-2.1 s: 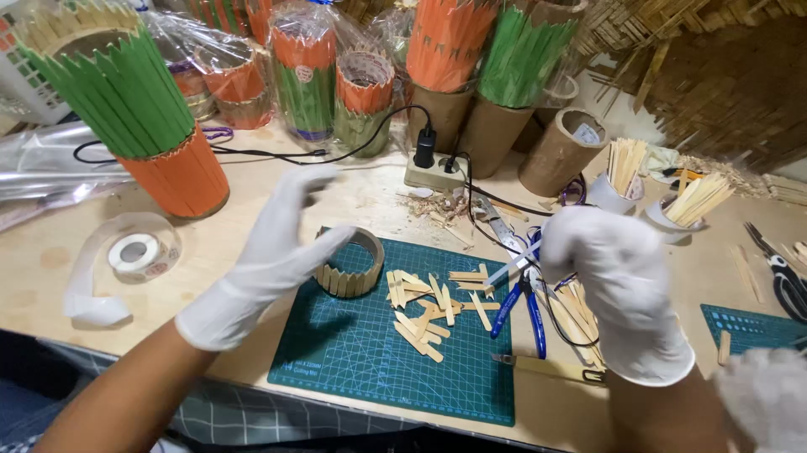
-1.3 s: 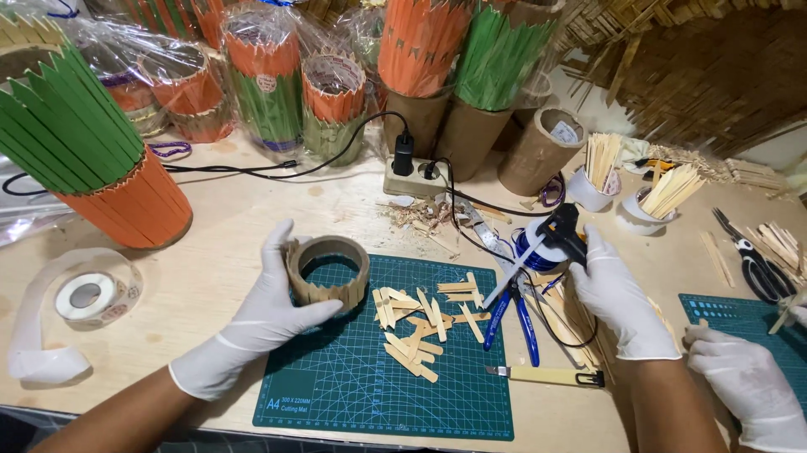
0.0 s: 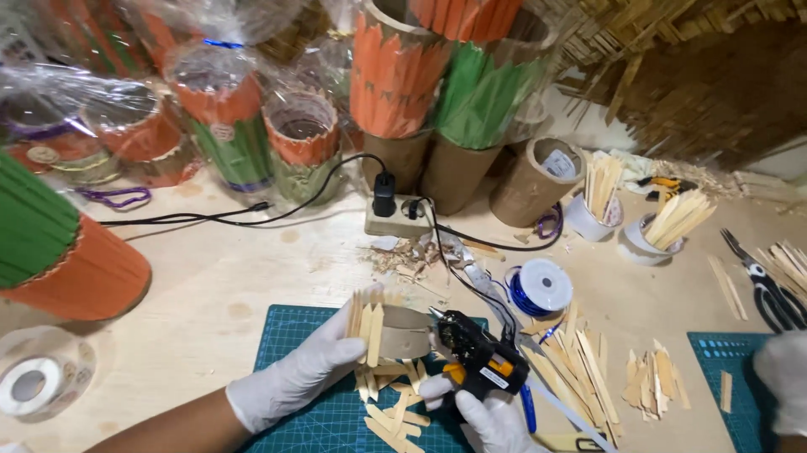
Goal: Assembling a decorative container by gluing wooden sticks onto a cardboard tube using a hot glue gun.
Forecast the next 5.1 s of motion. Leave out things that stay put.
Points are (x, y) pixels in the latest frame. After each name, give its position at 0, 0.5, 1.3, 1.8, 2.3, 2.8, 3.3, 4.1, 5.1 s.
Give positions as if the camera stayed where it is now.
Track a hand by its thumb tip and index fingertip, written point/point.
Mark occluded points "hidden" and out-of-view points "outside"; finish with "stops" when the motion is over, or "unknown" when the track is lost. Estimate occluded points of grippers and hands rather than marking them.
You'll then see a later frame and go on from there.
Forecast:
cardboard ring with pointed wooden sticks: (391, 330) (391, 327) (388, 308) (390, 311) (389, 304) (389, 304) (390, 306) (391, 306) (379, 295)
black hot glue gun: (479, 354) (483, 359) (458, 361) (454, 370) (462, 358) (457, 357) (460, 359) (459, 358) (542, 312)
left hand: (363, 343)/(398, 293) (369, 349)/(395, 292) (375, 331)/(379, 274) (375, 329)/(380, 278) (373, 326)/(380, 271) (375, 324)/(380, 271) (374, 325)/(382, 274) (375, 324)/(383, 275) (365, 308)/(372, 264)
right hand: (461, 390)/(440, 364) (448, 381)/(441, 374) (446, 382)/(443, 360) (449, 389)/(440, 372) (451, 388)/(452, 368) (452, 384)/(448, 375) (453, 386)/(447, 369) (456, 386)/(454, 357) (554, 340)/(559, 313)

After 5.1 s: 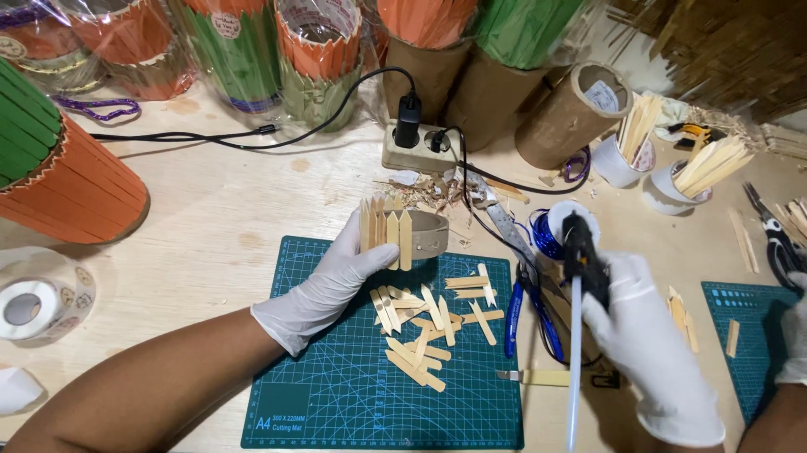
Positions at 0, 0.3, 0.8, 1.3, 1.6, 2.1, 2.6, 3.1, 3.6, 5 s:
black hot glue gun: (583, 258) (587, 218) (591, 225) stops
pointed wooden stick: (446, 321) (446, 321) (446, 321) (446, 321) (450, 328) (458, 330) (473, 292) (531, 352) (414, 271) (414, 271)
pointed wooden stick: (431, 306) (431, 306) (431, 306) (431, 306) (431, 306) hidden hidden hidden (446, 337) (430, 315)
left hand: (396, 246)/(394, 202) (399, 251)/(399, 203) (405, 252)/(398, 204) (402, 252)/(401, 207) (402, 252)/(400, 207) (408, 264)/(401, 207) (414, 272)/(401, 206) (403, 257)/(398, 202) (380, 242)/(408, 203) (392, 243)/(401, 198)
right hand: (581, 288)/(587, 262) (577, 242)/(596, 216) (538, 284)/(536, 271) (467, 346)/(439, 304) (448, 354)/(441, 305) (457, 361)/(461, 322) (477, 326)/(486, 274) (573, 363)/(498, 310) (444, 364)/(441, 316) (444, 279)/(443, 276)

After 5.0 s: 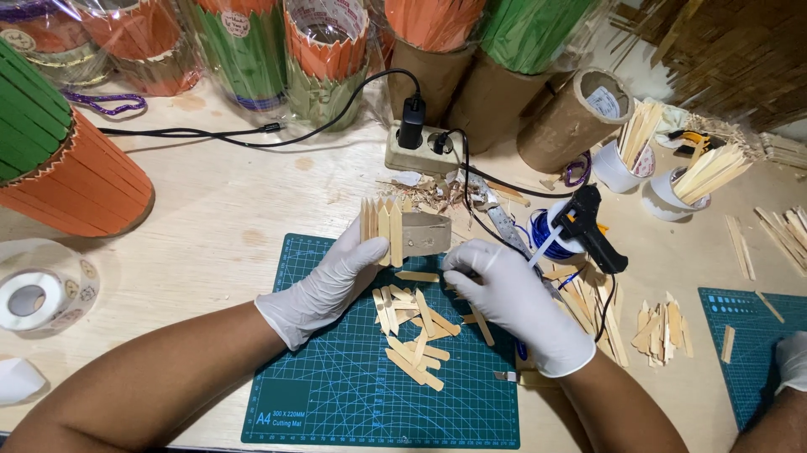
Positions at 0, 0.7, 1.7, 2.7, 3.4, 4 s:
cardboard ring with pointed wooden sticks: (406, 232) (404, 230) (413, 244) (420, 256) stops
pointed wooden stick: (417, 276) (457, 301) (458, 256) (458, 268) (469, 283) (445, 291)
left hand: (394, 240)/(403, 196) (383, 242)/(405, 198) (404, 259)/(416, 204) (408, 266)/(423, 207) (410, 271)/(428, 210) (422, 282)/(418, 210)
right hand: (443, 277)/(442, 275) (476, 313)/(438, 275) (450, 285)/(464, 226) (448, 288)/(466, 230) (471, 315)/(486, 260) (430, 312)/(466, 287)

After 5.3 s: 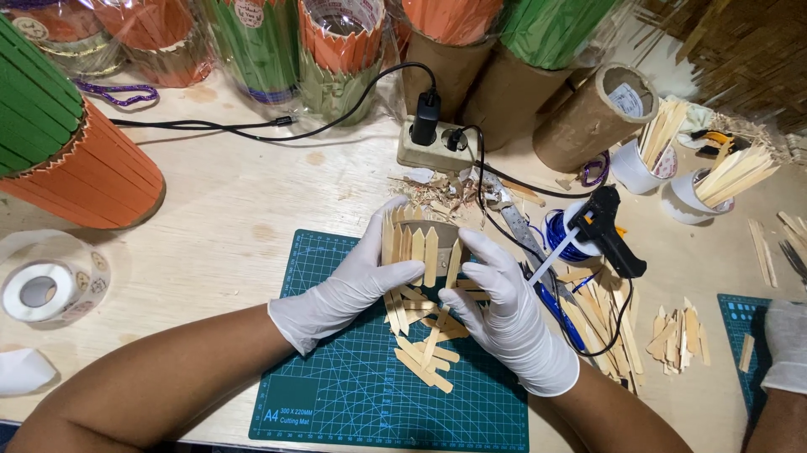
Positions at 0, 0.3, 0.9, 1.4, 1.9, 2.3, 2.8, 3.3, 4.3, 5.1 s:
right hand: (439, 283)/(462, 263) (436, 289)/(463, 261) (445, 290)/(461, 265) (453, 298)/(474, 270) (438, 299)/(470, 277) (441, 300)/(469, 273) (437, 299)/(465, 269) stops

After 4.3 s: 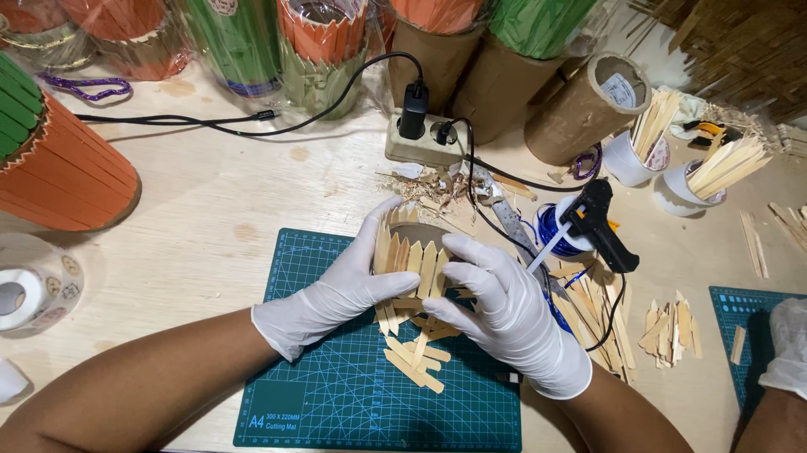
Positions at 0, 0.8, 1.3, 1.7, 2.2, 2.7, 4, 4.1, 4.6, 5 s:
cardboard ring with pointed wooden sticks: (415, 255) (415, 256) (420, 258) (421, 259) (415, 256) (397, 227) (401, 223) (402, 224) (412, 239) (418, 248)
black hot glue gun: (598, 223) (598, 223) (598, 223) (598, 223) (598, 223) (598, 223) (595, 225) (594, 217) (628, 245) (543, 284)
pointed wooden stick: (440, 273) (440, 274) (441, 273) (439, 287) (431, 290) (407, 236) (405, 226) (406, 227) (421, 246) (429, 258)
left hand: (418, 278)/(401, 196) (419, 280)/(401, 199) (418, 280)/(403, 198) (417, 298)/(393, 184) (412, 306)/(388, 182) (391, 250)/(374, 171) (392, 241)/(371, 175) (391, 241)/(373, 176) (410, 270)/(387, 186) (413, 279)/(407, 204)
right hand: (427, 303)/(450, 265) (428, 302)/(451, 264) (446, 318)/(474, 250) (479, 297)/(484, 228) (475, 308)/(459, 318) (571, 331)/(547, 329) (590, 261)/(623, 213) (592, 259)/(615, 214) (586, 264)/(599, 242) (523, 318)/(508, 292)

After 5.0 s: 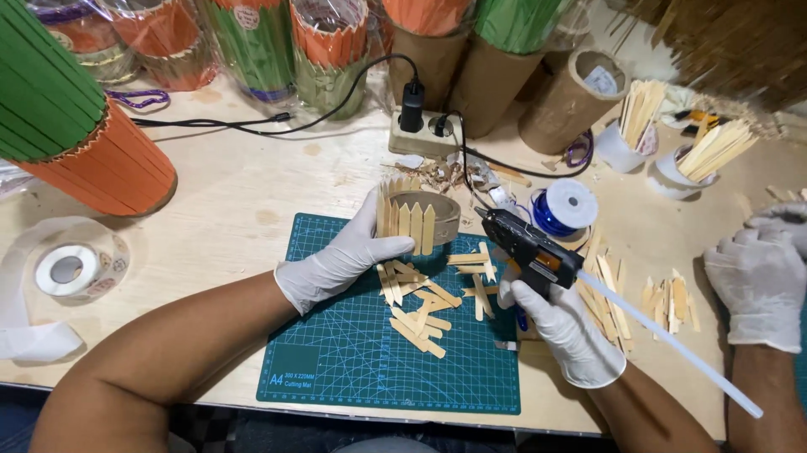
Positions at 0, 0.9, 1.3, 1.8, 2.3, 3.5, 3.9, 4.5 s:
black hot glue gun: (530, 249) (506, 267) (505, 267) (508, 273) (497, 275) (503, 274) (494, 279) (495, 280)
pointed wooden stick: (427, 229) (426, 229) (431, 235) (429, 230) (446, 247) (424, 230) stops
left hand: (412, 242)/(408, 186) (412, 237)/(394, 167) (417, 250)/(398, 170) (416, 247)/(391, 168) (428, 262)/(403, 173) (409, 244)/(395, 171) stops
right hand: (514, 282)/(502, 264) (500, 309)/(475, 273) (500, 309)/(471, 278) (499, 315)/(476, 272) (487, 317)/(458, 260) (487, 310)/(479, 313) (488, 319)/(478, 301) (485, 322)/(479, 303)

